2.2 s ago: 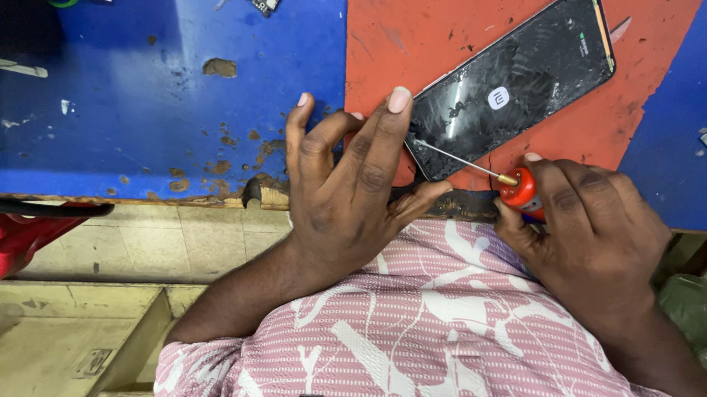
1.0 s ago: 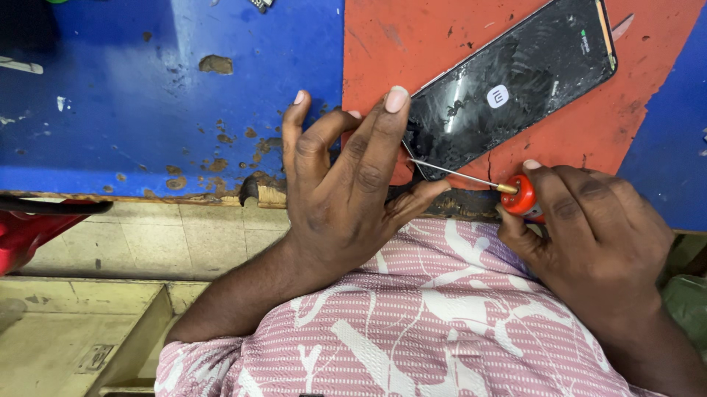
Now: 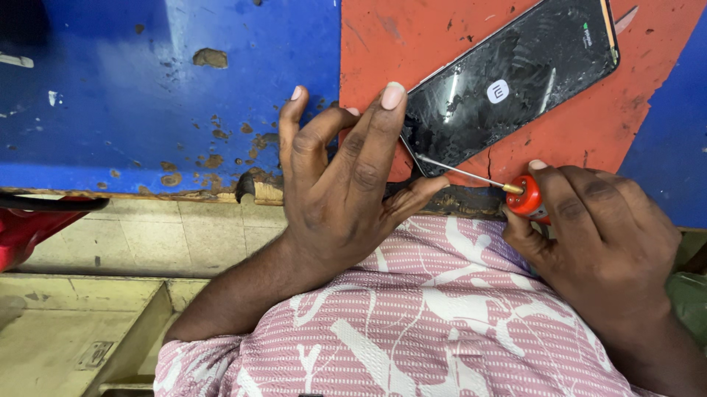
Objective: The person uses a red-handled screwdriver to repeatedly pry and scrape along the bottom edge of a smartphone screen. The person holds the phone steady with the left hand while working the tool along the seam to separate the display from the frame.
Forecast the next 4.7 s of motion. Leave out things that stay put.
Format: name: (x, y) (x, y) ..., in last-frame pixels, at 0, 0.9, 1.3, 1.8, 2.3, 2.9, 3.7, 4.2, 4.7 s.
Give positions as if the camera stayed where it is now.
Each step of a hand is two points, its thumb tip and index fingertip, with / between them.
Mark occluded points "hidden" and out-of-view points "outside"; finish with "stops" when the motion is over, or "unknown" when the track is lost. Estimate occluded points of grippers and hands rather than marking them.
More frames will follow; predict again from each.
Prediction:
red-handled screwdriver tool: (525, 195) (549, 183) (548, 183) (548, 186) (545, 190) (541, 194) (538, 195) (534, 196) (532, 198)
left hand: (449, 182)/(395, 106) (441, 180)/(401, 106) (451, 177)/(406, 98) (444, 181)/(403, 101) (442, 180)/(401, 96) (440, 180)/(397, 98) stops
right hand: (507, 204)/(541, 167) (528, 197)/(569, 156) (527, 193)/(567, 152) (524, 195)/(568, 156) (520, 200)/(563, 164) (525, 204)/(559, 168) (522, 206)/(557, 165) (517, 201)/(551, 166) (517, 207)/(545, 169)

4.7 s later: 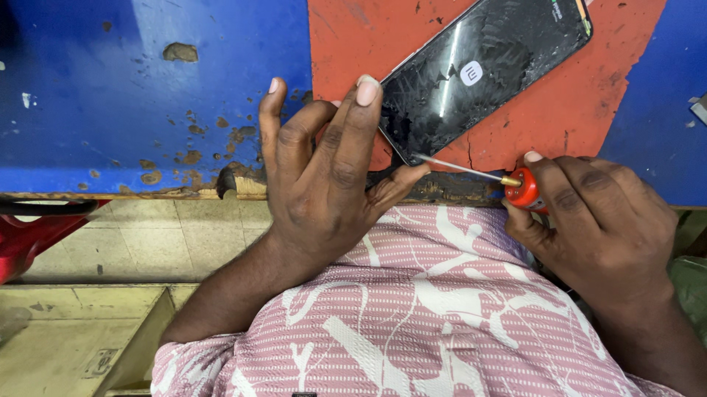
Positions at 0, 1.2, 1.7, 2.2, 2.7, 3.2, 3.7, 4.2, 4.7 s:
red-handled screwdriver tool: (521, 187) (522, 188) (503, 189) (505, 191) (509, 196) (512, 197) (517, 199) (497, 223) (559, 193)
left hand: (424, 170)/(370, 89) (421, 176)/(371, 105) (422, 172)/(376, 101) (422, 174)/(374, 100) (421, 173)/(373, 104) (421, 174)/(373, 106) (421, 175)/(374, 109) (410, 209)/(397, 204) (309, 197)/(254, 209)
right hand: (508, 197)/(534, 157) (506, 197)/(535, 154) (488, 207)/(519, 159) (490, 211)/(519, 162) (491, 213)/(522, 166) (497, 213)/(525, 167) (504, 219)/(531, 172) (495, 258)/(505, 191) (538, 210)/(572, 149)

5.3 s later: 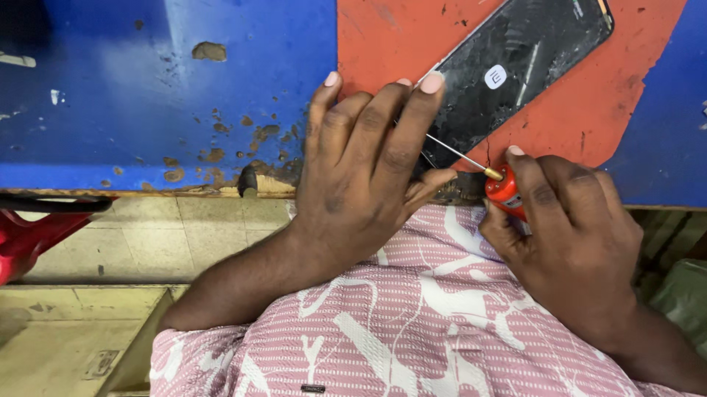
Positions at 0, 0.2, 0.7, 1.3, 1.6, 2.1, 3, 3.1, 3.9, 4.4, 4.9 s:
black Xiaomi smartphone: (503, 71) (508, 66) (508, 62) (506, 63) (507, 61) (500, 64) (395, 70) (411, 113) (435, 151) stops
red-handled screwdriver tool: (503, 184) (506, 184) (506, 184) (522, 181) (529, 175) (527, 184) (606, 188) (608, 172) (575, 146) (562, 159) (551, 165)
left hand: (458, 176)/(424, 91) (454, 169)/(420, 99) (450, 171)/(417, 104) (446, 174)/(417, 109) (449, 170)/(416, 110) (449, 178)/(418, 99) outside outside (425, 39)/(514, 40) (419, 44)/(510, 44) (420, 38)/(509, 44)
right hand: (491, 207)/(515, 151) (491, 207)/(521, 151) (492, 205)/(518, 149) (507, 202)/(536, 147) (513, 197)/(543, 141) (518, 208)/(542, 160) (573, 190)/(623, 154) (575, 170)/(631, 135) (547, 142)/(586, 103) (540, 148)/(574, 122) (522, 167)/(563, 132)

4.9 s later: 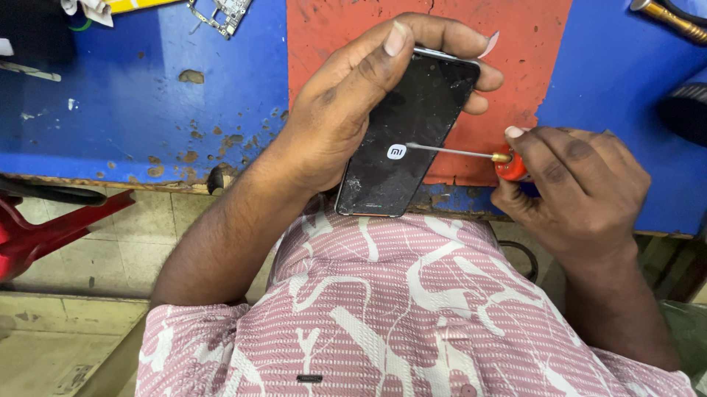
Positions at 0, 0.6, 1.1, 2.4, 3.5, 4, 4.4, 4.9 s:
black Xiaomi smartphone: (405, 135) (402, 132) (400, 132) (400, 128) (393, 119) (390, 110) stops
red-handled screwdriver tool: (510, 163) (541, 146) (535, 152) (524, 164) (511, 171) (504, 174) (499, 175) (498, 177)
left hand: (391, 37)/(463, 53) (387, 26)/(459, 48) (385, 23)/(457, 46) (382, 18)/(453, 45) (367, 15)/(442, 36) (355, 3)/(435, 29) stops
right hand: (487, 167)/(517, 134) (520, 143)/(552, 117) (515, 147)/(543, 117) (495, 173)/(530, 132) (493, 169)/(517, 141) (490, 164)/(508, 144) (486, 169)/(504, 147) (486, 171)/(503, 150)

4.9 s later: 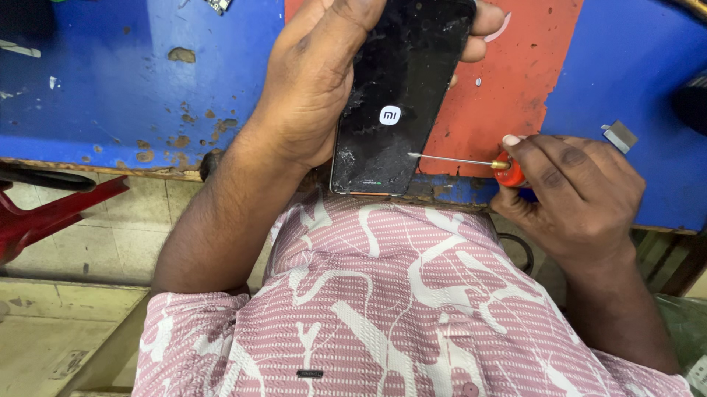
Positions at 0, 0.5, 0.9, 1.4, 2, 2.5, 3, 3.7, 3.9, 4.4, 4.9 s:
black Xiaomi smartphone: (399, 95) (393, 93) (391, 87) (384, 80) (375, 77) (371, 74) (388, 70) (408, 83) (414, 82) (409, 74) (408, 71)
red-handled screwdriver tool: (508, 171) (505, 171) (503, 174) (502, 174) (535, 165) (528, 153) (487, 192) (495, 64) (499, 62) (511, 58) (511, 61)
left hand: outside/(449, 8) outside outside outside outside outside (352, 186)/(345, 181) (428, 189)/(380, 95) (439, 190)/(401, 105) (399, 173)/(371, 112) (408, 171)/(368, 110)
right hand: (495, 165)/(515, 143) (496, 165)/(511, 143) (488, 167)/(504, 140) (486, 167)/(506, 143) (517, 169)/(538, 139) (515, 168)/(535, 121) (478, 209)/(488, 156) (489, 96)/(503, 33) (489, 92)/(502, 30) (508, 89)/(521, 21) (504, 89)/(525, 24)

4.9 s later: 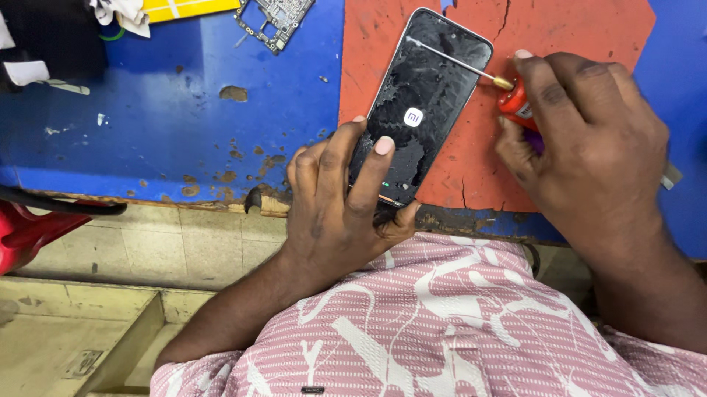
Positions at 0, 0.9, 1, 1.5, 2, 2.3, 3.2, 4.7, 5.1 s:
red-handled screwdriver tool: (515, 98) (506, 114) (505, 113) (502, 122) (490, 132) (487, 136) (484, 137) (474, 148) (487, 163)
left hand: (419, 199)/(381, 147) (421, 199)/(383, 147) (421, 199)/(383, 147) (418, 201)/(378, 147) (417, 200)/(372, 147) (416, 202)/(373, 150) (413, 201)/(369, 151) (414, 207)/(366, 161) (411, 229)/(371, 168)
right hand: (510, 122)/(526, 66) (499, 136)/(508, 73) (501, 137)/(511, 73) (498, 149)/(507, 86) (490, 159)/(495, 97) (483, 159)/(491, 102) (479, 157)/(486, 98) (468, 162)/(476, 115) (481, 181)/(489, 126)

